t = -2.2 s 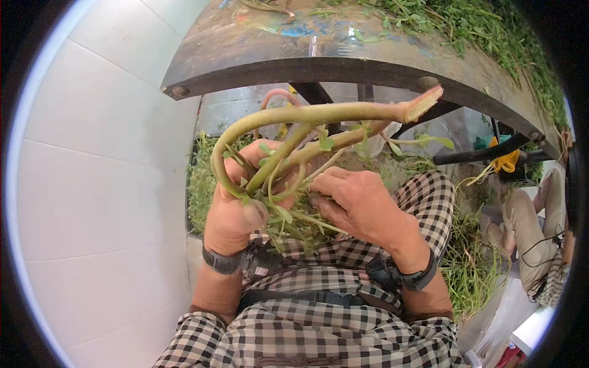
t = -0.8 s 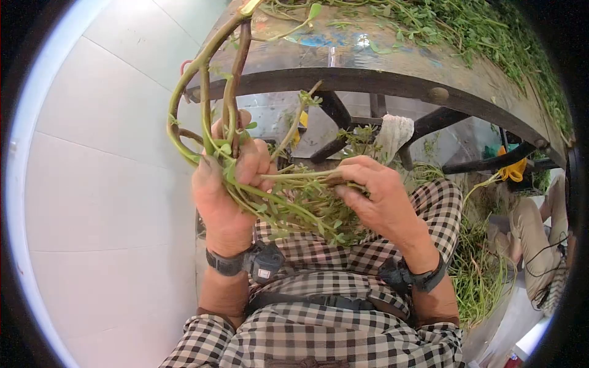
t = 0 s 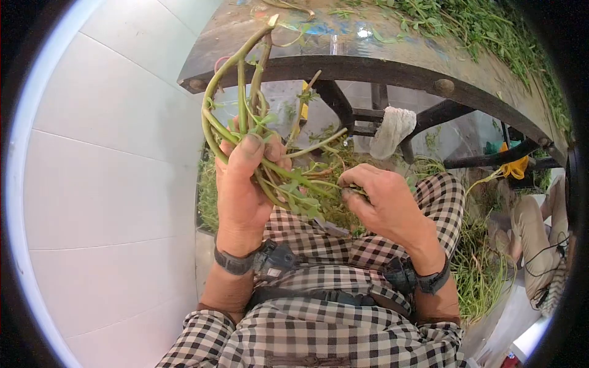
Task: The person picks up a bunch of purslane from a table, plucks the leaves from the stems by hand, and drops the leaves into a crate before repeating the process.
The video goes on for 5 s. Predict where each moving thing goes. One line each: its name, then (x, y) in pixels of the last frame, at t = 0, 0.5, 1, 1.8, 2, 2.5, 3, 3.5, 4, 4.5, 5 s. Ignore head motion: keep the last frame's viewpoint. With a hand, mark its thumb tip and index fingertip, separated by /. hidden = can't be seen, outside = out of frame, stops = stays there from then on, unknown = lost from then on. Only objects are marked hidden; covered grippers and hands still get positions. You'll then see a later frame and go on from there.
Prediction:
long-stemmed purslane bunch: (265, 156) (272, 157) (272, 159) (265, 160) (264, 156) (245, 162) (268, 162) (264, 166) (277, 168) (255, 160) (269, 156)
handful of purslane leaves: (359, 195) (378, 184) (409, 192) (383, 205) (376, 226) (387, 228) (393, 194) (387, 214) (394, 195) (429, 171) (434, 183)
left hand: (252, 138)/(258, 117) (263, 142)/(265, 131) (253, 139)/(263, 135) (240, 141)/(258, 135) (233, 136)/(242, 133) (204, 135)/(215, 131) (229, 138)/(238, 136) (216, 134)/(232, 131) (235, 138)/(249, 136) (226, 136)/(235, 129) (237, 143)/(248, 131)
right hand: (349, 194)/(347, 182) (377, 163)/(373, 153) (417, 142)/(412, 138) (370, 182)/(368, 173) (361, 208)/(358, 198) (373, 204)/(368, 197) (403, 160)/(396, 156) (373, 178)/(370, 172) (398, 158)/(390, 155) (451, 150)/(445, 143) (463, 148)/(451, 144)

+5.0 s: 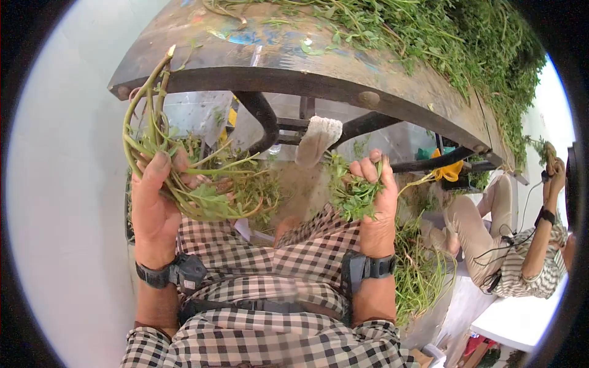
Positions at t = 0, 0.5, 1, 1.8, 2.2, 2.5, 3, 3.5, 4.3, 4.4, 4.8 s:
long-stemmed purslane bunch: (184, 170) (207, 184) (251, 173) (257, 214) (224, 240) (238, 201) (252, 196) (350, 212) (362, 190) (355, 191) (355, 190)
handful of purslane leaves: (354, 191) (347, 199) (325, 230) (102, 175) (76, 168) hidden hidden hidden hidden hidden hidden
left hand: (154, 157)/(166, 144) (171, 163)/(176, 144) (263, 191)/(257, 161) (259, 232)/(261, 207) (241, 217)/(237, 191) (241, 208)/(246, 192) (257, 216)/(252, 185) (285, 213)/(294, 189) (274, 192)/(276, 182) (284, 189)/(286, 177) (289, 188)/(289, 174)
right hand: (386, 158)/(373, 154) (374, 154)/(363, 160) (325, 189)/(322, 183) (61, 56)/(79, 76) (58, 139)/(66, 130) (80, 174)/(87, 167) (275, 227)/(284, 182) (392, 190)/(396, 166) (467, 175)/(446, 159) (464, 175)/(442, 159) (455, 164)/(435, 162)

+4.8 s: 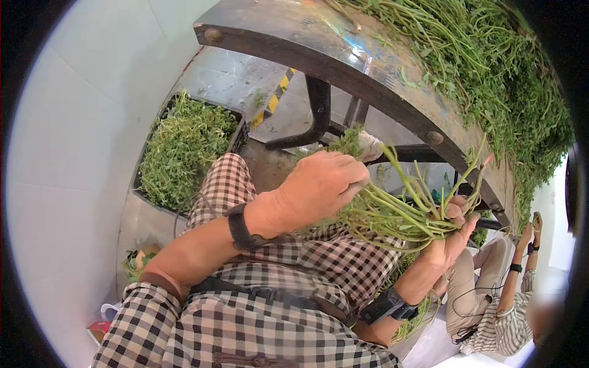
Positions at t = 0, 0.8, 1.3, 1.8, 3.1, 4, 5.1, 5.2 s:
long-stemmed purslane bunch: (405, 210) (406, 211) (409, 214) (397, 192) (415, 195) (409, 198) (408, 205) (408, 203)
left hand: (355, 192)/(361, 179) (324, 203)/(328, 197) (320, 206)/(324, 200) (321, 174)/(318, 173) (298, 155)/(298, 154) (347, 212)/(345, 209) (298, 185)/(302, 183) (296, 170)/(301, 167)
right hand: (481, 213)/(466, 206) (485, 225)/(476, 210) (485, 228)/(478, 211) (481, 217)/(472, 203) (483, 230)/(476, 216) (474, 223)/(466, 209) (482, 228)/(475, 219) (484, 229)/(476, 219)

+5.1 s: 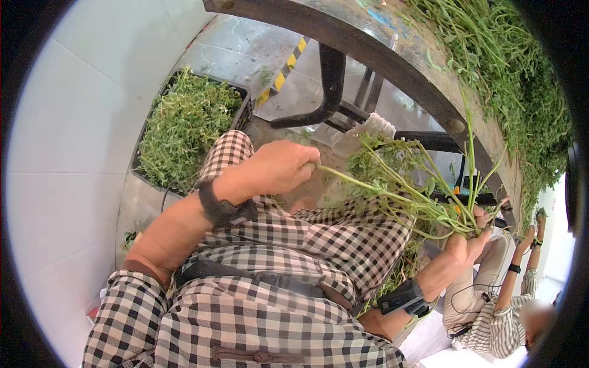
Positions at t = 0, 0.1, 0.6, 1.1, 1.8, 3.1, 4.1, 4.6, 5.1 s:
long-stemmed purslane bunch: (423, 193) (424, 191) (434, 185) (429, 183) (432, 191) (426, 184) (425, 184) (430, 184) (423, 177)
handful of purslane leaves: hidden hidden (335, 166) (355, 180) (322, 184) (313, 210) (303, 188) (310, 220) (328, 219)
left hand: (310, 165)/(313, 163) (309, 149)/(313, 145) (341, 172)/(346, 165) (358, 188)/(361, 181) (328, 187)/(330, 184) (345, 198)/(347, 196) (326, 151)/(324, 154) (358, 211)/(364, 206) (374, 197)/(373, 187)
right hand: (492, 224)/(485, 214) (494, 225)/(487, 214) (500, 236)/(495, 216) (500, 233)/(493, 218) (496, 235)/(490, 218) (501, 229)/(494, 214) (495, 232)/(490, 208) (499, 231)/(496, 209) (501, 220)/(495, 209)

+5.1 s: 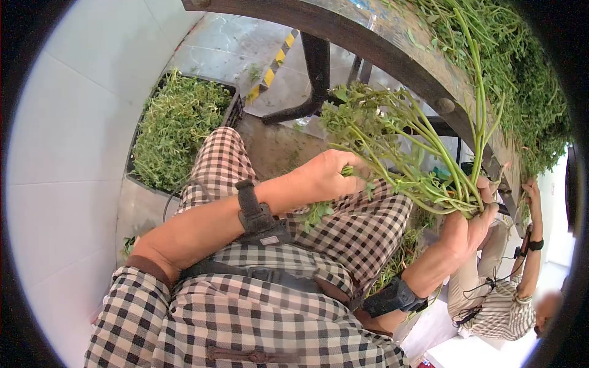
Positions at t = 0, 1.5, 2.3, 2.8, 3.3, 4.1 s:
long-stemmed purslane bunch: (414, 161) (410, 171) (418, 166) (390, 126) (361, 100) (433, 173)
left hand: (363, 185)/(362, 175) (158, 100)/(156, 99) (272, 113)/(282, 107) (382, 170)/(389, 113) (392, 134)/(396, 117) (349, 123)/(350, 123)
right hand: (499, 203)/(491, 191) (497, 212)/(493, 195) (481, 153)/(467, 133) (412, 106)/(412, 85) (339, 153)/(383, 101) (504, 186)/(487, 190)

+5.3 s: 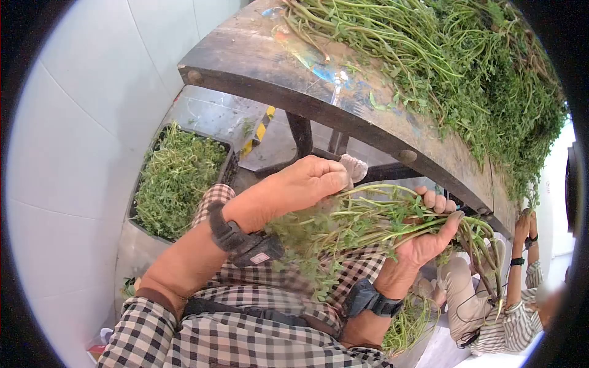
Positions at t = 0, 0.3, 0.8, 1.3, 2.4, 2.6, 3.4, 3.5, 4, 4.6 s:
long-stemmed purslane bunch: (387, 223) (388, 223) (387, 230) (387, 234) (386, 225) (374, 228) (379, 233) (379, 233) (382, 231) (378, 226)
left hand: (345, 183)/(348, 192) (351, 189)/(362, 195) (334, 191)/(336, 192) (315, 181)/(318, 179) (321, 208)/(327, 203) (320, 210)/(324, 204) (347, 197)/(348, 200) (344, 198)/(347, 201) (348, 207)/(353, 209) (343, 204)/(343, 207)
right hand: (464, 212)/(445, 218) (463, 211)/(445, 218) (465, 214)/(445, 222) (462, 214)/(443, 215) (429, 207)/(420, 208) (417, 211)/(408, 211) (426, 213)/(417, 210) (427, 212)/(419, 210) (430, 214)/(423, 214) (427, 208)/(419, 208)

